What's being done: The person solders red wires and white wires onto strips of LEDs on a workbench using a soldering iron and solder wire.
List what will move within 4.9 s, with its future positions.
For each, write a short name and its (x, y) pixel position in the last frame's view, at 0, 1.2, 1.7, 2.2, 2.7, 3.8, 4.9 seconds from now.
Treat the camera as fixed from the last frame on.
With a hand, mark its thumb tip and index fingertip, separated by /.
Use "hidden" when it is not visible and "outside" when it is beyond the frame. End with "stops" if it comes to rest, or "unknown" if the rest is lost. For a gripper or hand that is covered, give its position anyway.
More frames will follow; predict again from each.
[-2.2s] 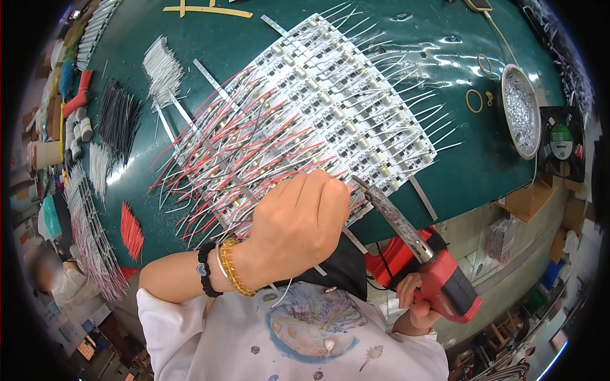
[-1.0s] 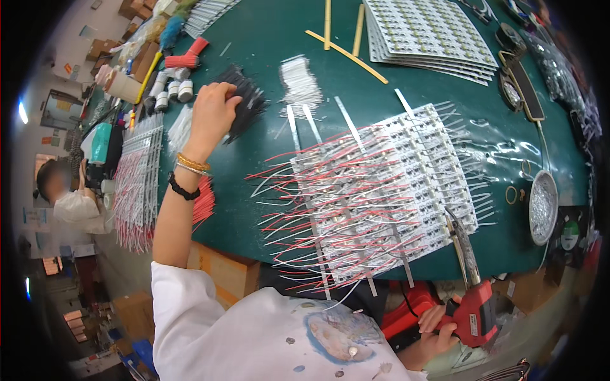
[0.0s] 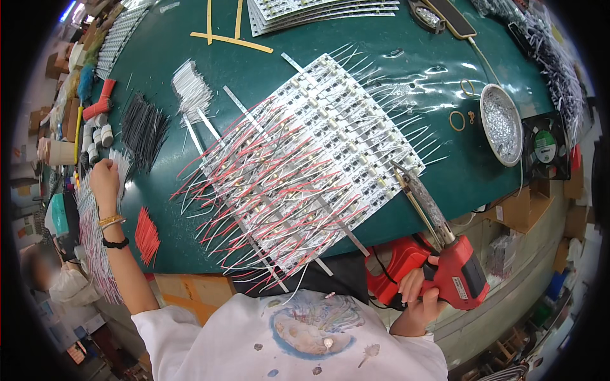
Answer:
red soldering gun: (450, 246) (457, 237) (456, 244) (463, 255) (454, 257) (433, 280) (439, 275)
left hand: (112, 163)/(109, 164) (122, 163)/(118, 165) (96, 163)/(95, 164) (229, 132)/(236, 133) (308, 185)/(303, 185) (352, 216)/(337, 222) (355, 213)/(342, 219)
right hand: (436, 296)/(431, 252) (442, 283)/(440, 246) (438, 295)/(434, 252) (442, 304)/(441, 260) (435, 306)/(434, 261) (411, 316)/(411, 316) (428, 330)/(421, 279)

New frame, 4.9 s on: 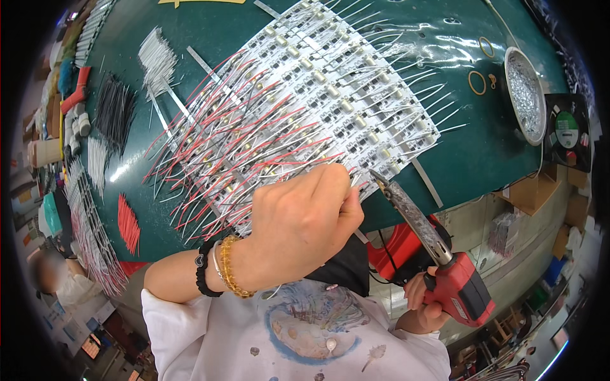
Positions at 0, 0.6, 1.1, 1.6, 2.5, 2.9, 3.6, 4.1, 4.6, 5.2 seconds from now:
red soldering gun: (448, 264) (458, 262) (449, 276) (436, 275) (460, 169) (450, 150) (494, 171) (479, 166) (454, 189) (437, 196)
long thin metal strip: (362, 92) (362, 92) (362, 92) (362, 92) (362, 92) (362, 92) (359, 87) (359, 88) (348, 97) (339, 94)
small bunch of white wires: hidden hidden hidden hidden (227, 139) hidden hidden hidden outside hidden
left hand: (350, 191)/(334, 201) (306, 200)/(289, 210) (359, 206)/(347, 216) (359, 204)/(348, 215) (225, 143)/(229, 151) (290, 111)/(302, 71) (300, 111)/(293, 112) (284, 15)/outside (273, 8)/(268, 12) (283, 77)/(293, 56)
right hand: (431, 327)/(427, 267) (440, 321)/(436, 260) (432, 336)/(429, 275) (405, 315)/(413, 310) (439, 201)/(461, 190) (428, 197)/(458, 180) (436, 205)/(471, 181) (430, 200)/(438, 192) (417, 204)/(433, 196) (412, 207)/(436, 197)

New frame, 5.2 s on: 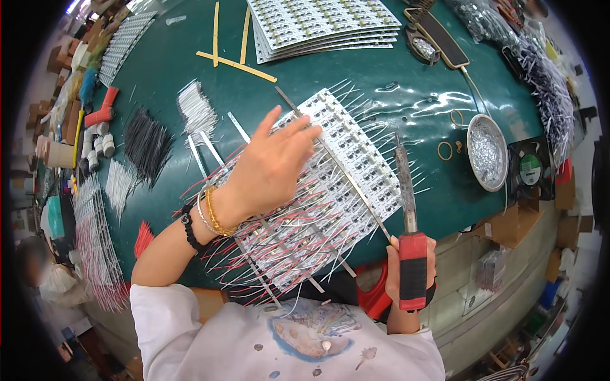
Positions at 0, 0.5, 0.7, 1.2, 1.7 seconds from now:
red soldering gun: (412, 238) (413, 243) (412, 256) (405, 262) (460, 246)
long thin metal strip: (340, 164) (333, 167) (327, 170) (318, 175) (321, 181)
left hand: (303, 151)/(312, 136) (301, 185)/(307, 179) (295, 189)/(298, 185) (304, 192)/(304, 179) (292, 164)/(301, 145)
right hand: (392, 248)/(410, 239) (392, 250)/(400, 243) (392, 255)/(396, 248) (383, 258)/(385, 250) (422, 263)/(424, 250)

